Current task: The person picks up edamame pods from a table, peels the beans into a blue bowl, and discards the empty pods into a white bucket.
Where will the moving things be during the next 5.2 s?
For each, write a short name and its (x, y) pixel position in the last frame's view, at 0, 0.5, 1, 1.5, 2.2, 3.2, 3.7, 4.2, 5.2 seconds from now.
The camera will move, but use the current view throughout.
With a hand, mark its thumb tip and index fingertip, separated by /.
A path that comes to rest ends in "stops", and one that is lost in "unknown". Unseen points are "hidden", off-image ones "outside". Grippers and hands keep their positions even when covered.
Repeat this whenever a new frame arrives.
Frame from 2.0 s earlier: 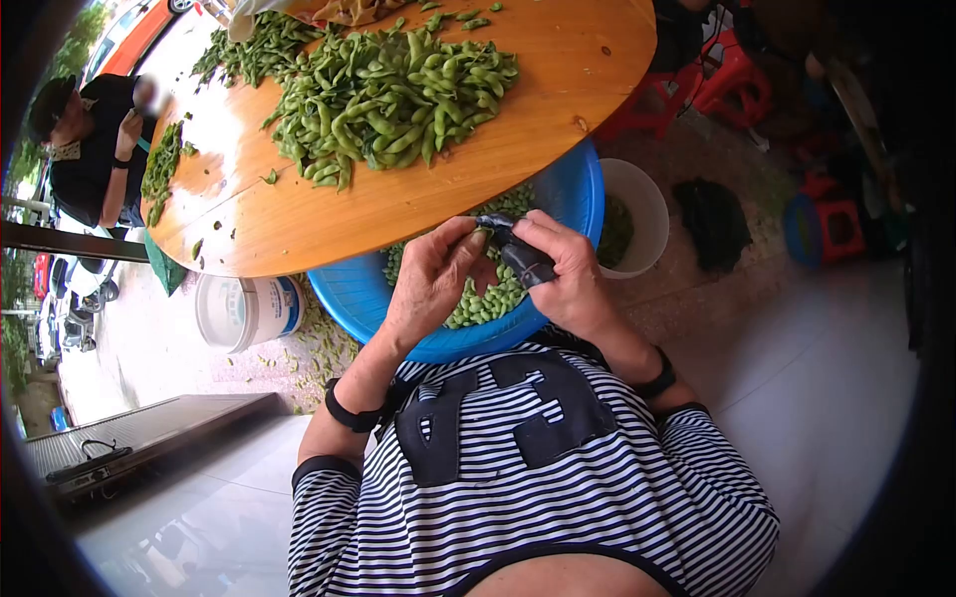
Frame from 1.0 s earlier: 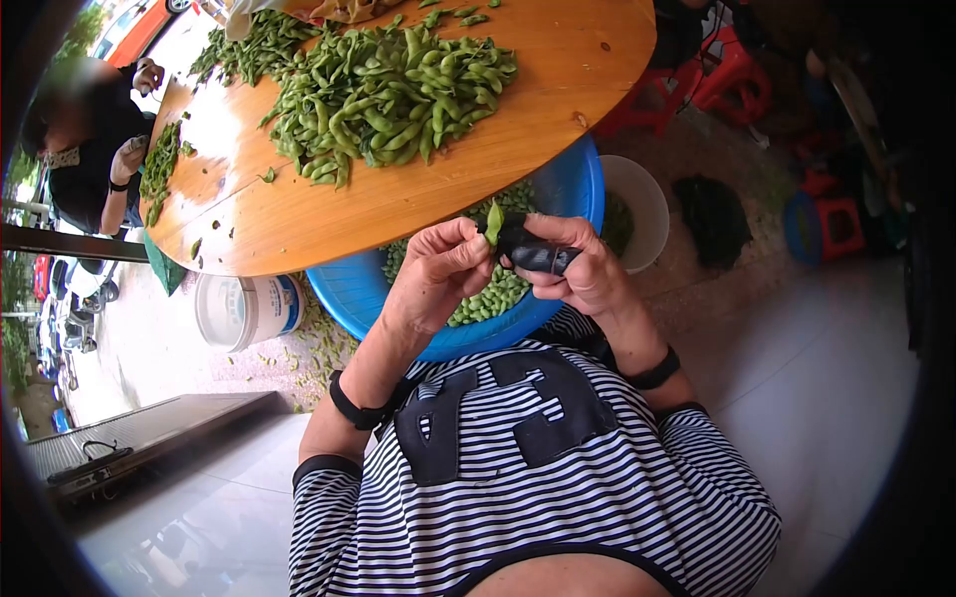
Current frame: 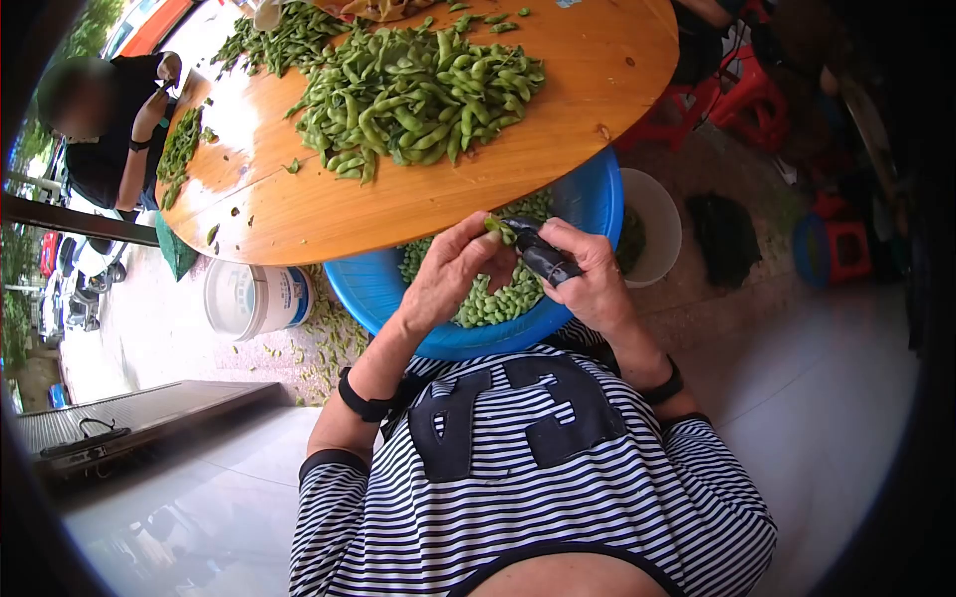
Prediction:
black handheld shelling tool: (542, 252) (539, 254) (700, 211) (578, 226) (541, 244) (535, 255) (529, 262) (552, 259) (707, 200)
green edamame pod: hidden hidden hidden (376, 171) (501, 232) (496, 243) (492, 239) (502, 254) hidden
left hand: (498, 236)/(506, 241) (496, 239)/(510, 224) (334, 170)/(338, 158) (369, 183)/(376, 177) (485, 232)/(492, 239) (488, 233)/(497, 250) (489, 246)/(504, 240) (499, 268)/(513, 238) (326, 192)/(328, 179)
right hand: (548, 266)/(529, 244) (542, 264)/(532, 238) (700, 223)/(706, 190) (575, 239)/(556, 205) (550, 259)/(517, 247) (545, 276)/(520, 250) (530, 273)/(519, 240) (550, 263)/(541, 235) (710, 208)/(714, 176)

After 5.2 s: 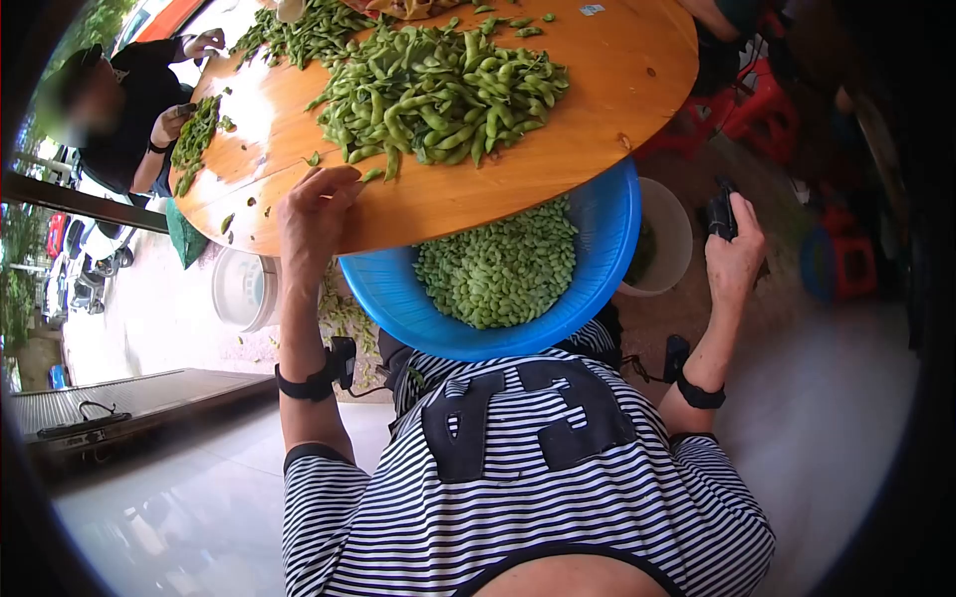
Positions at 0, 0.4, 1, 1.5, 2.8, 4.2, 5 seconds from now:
black handheld shelling tool: (721, 213) (646, 219) (555, 264) (565, 269) (667, 210) (567, 251) (558, 255)
green edamame pod: (372, 176) (378, 171) (521, 245) (531, 260) (642, 222) hidden hidden
left hand: (347, 187)/(349, 173) (375, 177)/(370, 169) (514, 252)/(503, 230) (524, 265)/(509, 226) (474, 227)/(482, 191) (503, 228)/(510, 250) (530, 265)/(515, 252)
right hand: (724, 221)/(729, 190) (642, 225)/(644, 196) (558, 290)/(542, 270) (565, 287)/(543, 268) (657, 212)/(663, 202) (578, 257)/(540, 253) (564, 281)/(537, 260)

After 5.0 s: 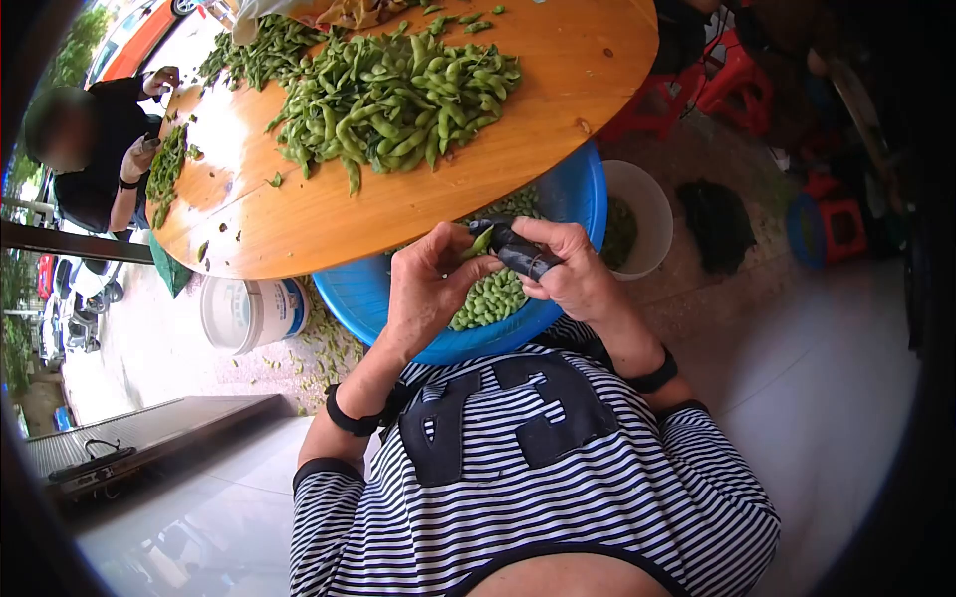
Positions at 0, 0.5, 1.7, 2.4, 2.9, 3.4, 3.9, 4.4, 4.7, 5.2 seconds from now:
black handheld shelling tool: (521, 251) (525, 254) (695, 199) (681, 200) (674, 198) (532, 242) (534, 240) (525, 250) (529, 249) (527, 258)
green edamame pod: (478, 243) (480, 244) (670, 172) hidden hidden hidden hidden hidden hidden hidden
thin green edamame pod: (353, 176) (353, 176) (350, 172) (252, 199) (205, 225) stops
green edamame pod: hidden hidden hidden hidden (289, 172) (475, 215) (495, 222) (486, 228) (490, 234) (490, 240)
left hand: (493, 264)/(478, 252) (469, 233)/(487, 267) (358, 194)/(348, 185) (257, 211)/(244, 205) (288, 181)/(283, 178) (466, 228)/(465, 228) (483, 233)/(482, 231) (492, 241)/(482, 237) (478, 227)/(490, 248) (476, 244)/(493, 242)
right hand: (530, 277)/(500, 257) (539, 272)/(503, 254) (694, 206)/(701, 177) (681, 207)/(692, 175) (674, 208)/(681, 175) (539, 270)/(506, 238) (550, 254)/(516, 233) (530, 265)/(505, 239) (542, 275)/(516, 251) (530, 267)/(514, 243)

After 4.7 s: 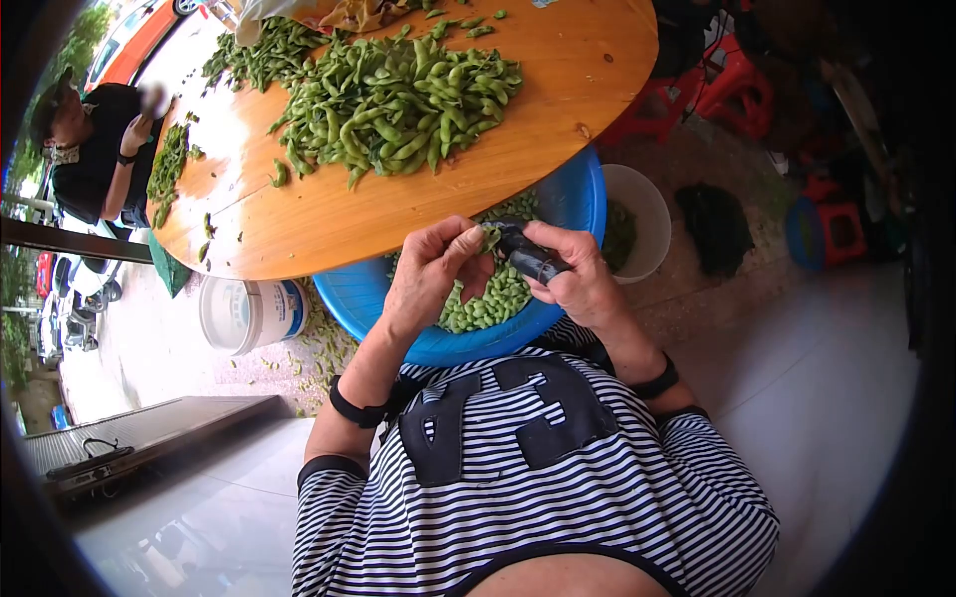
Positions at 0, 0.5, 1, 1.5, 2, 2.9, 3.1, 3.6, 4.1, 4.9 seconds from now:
black handheld shelling tool: (529, 252) (526, 261) (686, 203) (649, 200) (603, 206) (532, 249) (530, 250) (536, 253) (529, 255) (541, 231)
green edamame pod: (490, 237) (490, 243) (673, 167) hidden hidden hidden hidden hidden hidden hidden
green edamame pod: (281, 172) (281, 172) (281, 172) (270, 176) (246, 183) (489, 219) (496, 226) (496, 237) (491, 234) (472, 232)
left hand: (479, 230)/(490, 250) (476, 247)/(493, 245) (316, 208)/(324, 190) (279, 178)/(276, 175) (254, 181)/(249, 168) (489, 234)/(479, 235) (491, 239)/(481, 240) (485, 246)/(478, 255) (486, 237)/(497, 243) (481, 238)/(492, 228)
right hand: (541, 278)/(516, 254) (530, 269)/(514, 246) (690, 215)/(697, 182) (647, 203)/(650, 180) (601, 208)/(598, 185) (538, 271)/(509, 258) (535, 263)/(507, 253) (552, 259)/(514, 245) (536, 267)/(516, 239) (537, 239)/(529, 208)

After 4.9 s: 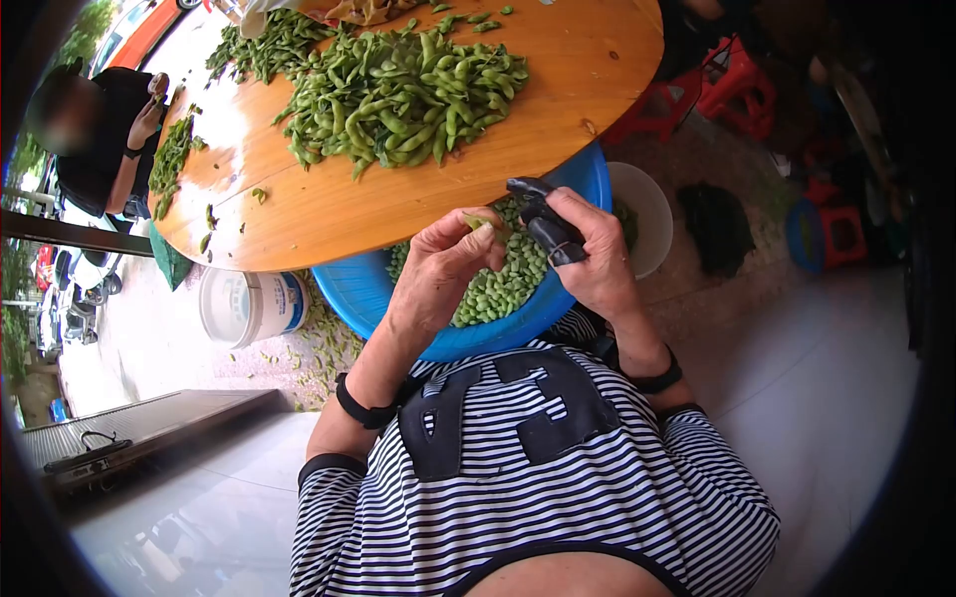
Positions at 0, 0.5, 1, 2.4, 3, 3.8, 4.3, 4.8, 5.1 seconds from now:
black handheld shelling tool: (547, 224) (539, 253) (540, 256) (542, 246) (689, 204) (642, 202) (585, 209) (555, 244) (551, 248)
green edamame pod: (478, 224) (498, 235) (500, 239) (504, 229) (674, 178) (622, 177) hidden hidden hidden
green edamame pod: hidden hidden hidden hidden hidden hidden (499, 202) (511, 221) (519, 210)
left hand: (486, 230)/(497, 220) (500, 244)/(494, 230) (501, 248)/(485, 238) (488, 270)/(493, 220) (295, 149)/(290, 156) (283, 158)/(280, 152) (492, 213)/(501, 208) (507, 223)/(502, 202) (512, 230)/(499, 221)
right hand: (542, 232)/(535, 201) (549, 267)/(518, 257) (546, 279)/(522, 252) (544, 258)/(528, 232) (691, 214)/(696, 184) (647, 211)/(645, 186) (587, 222)/(576, 194) (559, 267)/(533, 244) (561, 268)/(529, 254)

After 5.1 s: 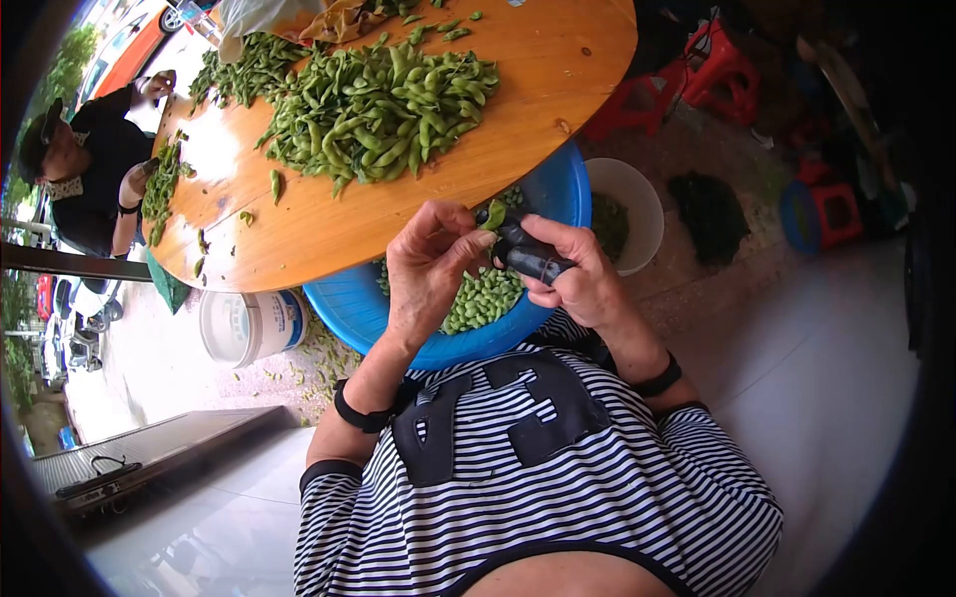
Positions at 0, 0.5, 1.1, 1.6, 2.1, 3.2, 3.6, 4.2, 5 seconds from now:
black handheld shelling tool: (529, 251) (531, 254) (527, 259) (517, 266) (661, 208) (724, 195) (680, 194) (502, 253) (510, 254)
green edamame pod: (493, 216) (495, 216) (494, 232) (484, 244) (641, 170) (683, 250) hidden hidden hidden
green edamame pod: (275, 187) (275, 187) (275, 187) (275, 187) (275, 187) (275, 187) (270, 182) (459, 234) (467, 249)
left hand: (488, 237)/(474, 228) (491, 238)/(473, 225) (491, 253)/(486, 221) (473, 263)/(490, 225) (424, 247)/(435, 229) (586, 249)/(597, 211) (274, 178)/(266, 180) (457, 256)/(449, 242) (480, 267)/(464, 258)
right hand: (540, 271)/(507, 259) (543, 263)/(514, 251) (533, 282)/(506, 263) (528, 283)/(502, 246) (660, 215)/(661, 183) (719, 207)/(730, 171) (681, 204)/(689, 170) (515, 279)/(484, 239) (529, 267)/(493, 253)

